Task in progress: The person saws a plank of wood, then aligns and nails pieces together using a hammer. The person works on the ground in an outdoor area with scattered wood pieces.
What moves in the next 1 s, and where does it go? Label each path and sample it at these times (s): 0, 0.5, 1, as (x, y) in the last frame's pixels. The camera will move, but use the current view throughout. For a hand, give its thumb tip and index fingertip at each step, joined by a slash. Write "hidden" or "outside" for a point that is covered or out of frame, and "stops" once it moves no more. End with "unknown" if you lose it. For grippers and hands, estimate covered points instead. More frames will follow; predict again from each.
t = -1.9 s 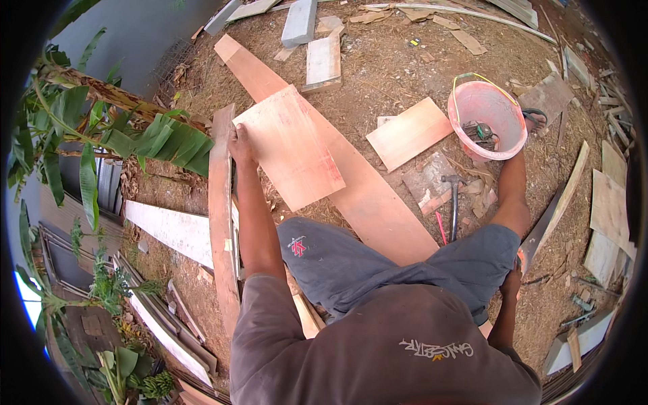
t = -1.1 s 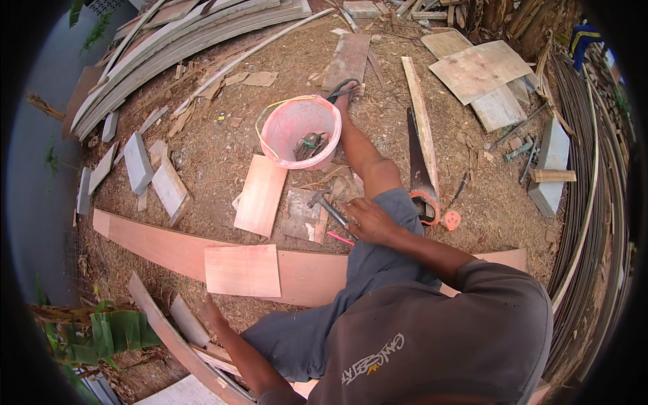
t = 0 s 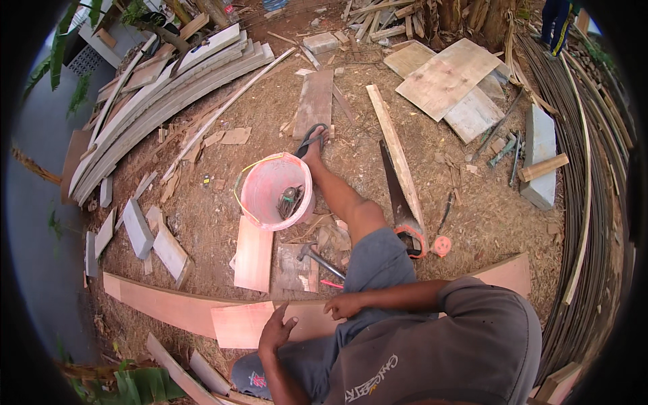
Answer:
left hand: (297, 321)/(285, 303) (287, 313)/(277, 296) (290, 313)/(280, 293)
right hand: (334, 321)/(325, 315) (330, 312)/(321, 304) (357, 255)/(353, 234)

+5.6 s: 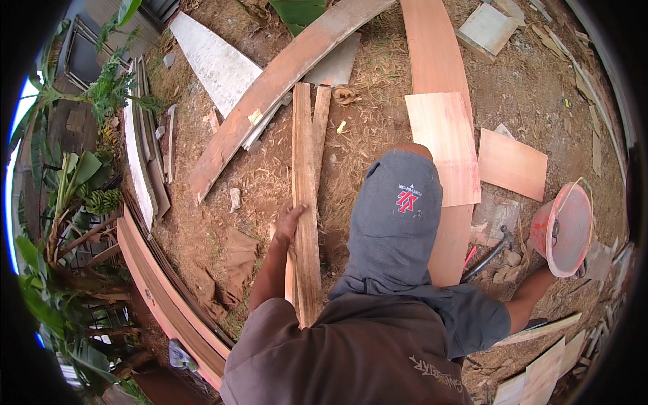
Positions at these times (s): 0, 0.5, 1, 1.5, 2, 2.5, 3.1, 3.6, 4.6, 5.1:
long pale wooden batten: (537, 331) (537, 331) (537, 331) (537, 331) (537, 331) (537, 331) (527, 347) (573, 263) (461, 96) (385, 71)
hand saw with orange handle: hidden hidden (499, 329) (494, 326) (480, 359) (469, 373) stops
brown wooden batten: (304, 192) (245, 209) (287, 160) (314, 154) (318, 164) (286, 187) stops
left hand: (304, 205)/(299, 202) (247, 218)/(233, 204) (295, 177)/(292, 163) (328, 169)/(328, 155) (333, 170)/(334, 158) (337, 151)/(340, 141) (464, 133)/(463, 109) (549, 280)/(554, 252) (500, 157)/(495, 128) (438, 107)/(425, 87)

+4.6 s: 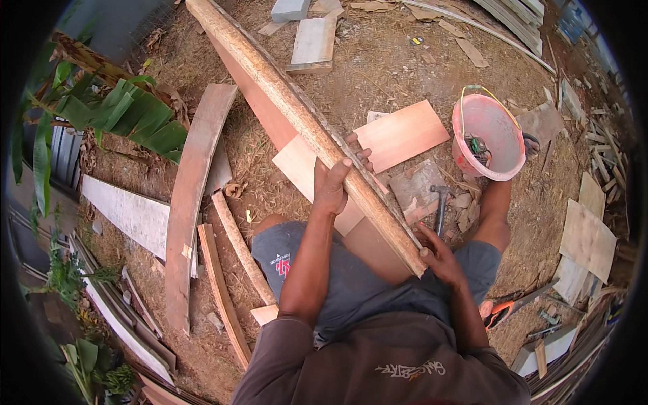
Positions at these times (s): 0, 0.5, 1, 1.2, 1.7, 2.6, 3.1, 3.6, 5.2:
small rectangular plywood panel: (304, 172) (304, 172) (304, 172) (304, 172) (304, 172) (324, 192) (325, 198) (354, 199) (336, 204)
long pale wooden batten: (309, 127) (235, 160) (225, 167) (244, 152) (303, 125) (434, 172) (420, 171) (417, 163) (414, 166)
left hand: (349, 158)/(340, 134) (274, 166)/(265, 151) (269, 173)/(244, 169) (282, 171)/(270, 161) (353, 190)/(339, 144) (294, 176)/(269, 163) (282, 182)/(269, 174) (408, 251)/(397, 219) (346, 156)/(336, 171)
right hand: (425, 250)/(421, 225) (414, 219)/(412, 212) (365, 217)/(373, 191) (343, 259)/(347, 221) (359, 257)/(380, 211) (441, 218)/(417, 205) (427, 202)/(408, 198) (409, 204)/(401, 190) (404, 212)/(414, 192)

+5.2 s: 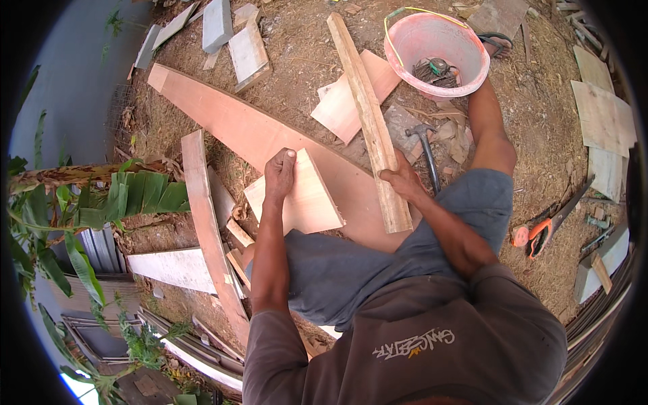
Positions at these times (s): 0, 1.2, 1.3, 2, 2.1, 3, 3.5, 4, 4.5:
small rectangular plywood panel: (299, 195) (307, 191) (308, 191) (308, 184) (306, 185) stops
long pale wooden batten: (373, 122) (315, 117) (315, 117) (316, 117) (315, 113) (322, 114) stops
left hand: (292, 150)/(293, 165) (327, 141)/(313, 145) (327, 142)/(313, 146) (329, 142)/(313, 150) (330, 140)/(314, 149) stops
right hand: (380, 171)/(386, 146) (341, 198)/(347, 181) (340, 201)/(346, 183) (344, 194)/(349, 182) (345, 192)/(350, 181) stops

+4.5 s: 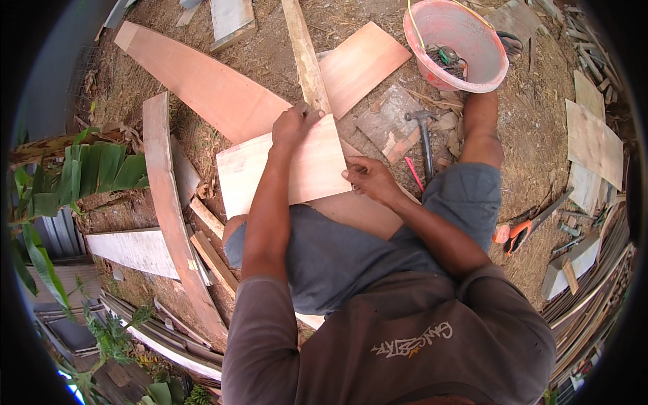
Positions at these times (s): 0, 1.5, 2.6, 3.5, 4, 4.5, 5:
long pale wooden batten: (311, 79) (303, 81) (306, 62) stops
left hand: (324, 113)/(307, 120) (317, 136)/(307, 130) (321, 146)/(310, 136) stops
right hand: (343, 173)/(346, 160) (332, 180)/(340, 164) (458, 71)/(460, 76) (459, 76)/(461, 78) (463, 73)/(464, 73) (457, 76)/(463, 63) (446, 76)/(454, 73)

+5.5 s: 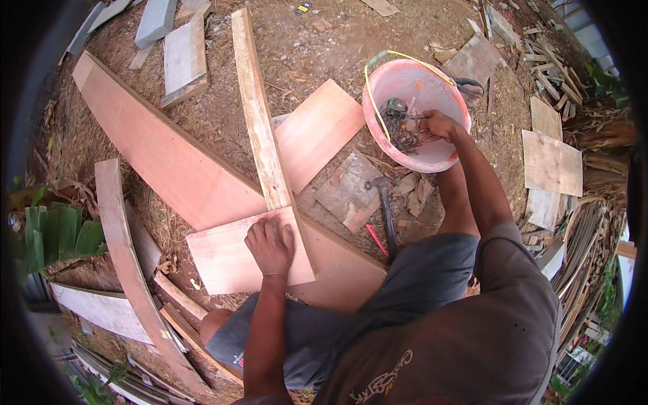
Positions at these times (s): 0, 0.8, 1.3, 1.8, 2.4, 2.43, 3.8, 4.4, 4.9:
small bunch of nails: (416, 117) (433, 121) (434, 113) (420, 105) hidden hidden (231, 201) stops
left hand: (287, 227)/(275, 217) (287, 224)/(276, 215) (288, 223)/(277, 215) (285, 225)/(273, 217) (281, 227)/(272, 220) (282, 227)/(272, 220) (287, 224)/(280, 214) (256, 222)/(262, 215) (256, 219)/(262, 215)
right hand: (417, 124)/(415, 124) (432, 113)/(427, 111) (429, 104)/(427, 102) (418, 109)/(414, 111) (395, 132)/(397, 132) (395, 133)/(396, 133) (231, 194)/(236, 189) (258, 220)/(260, 212) (279, 212)/(275, 200)

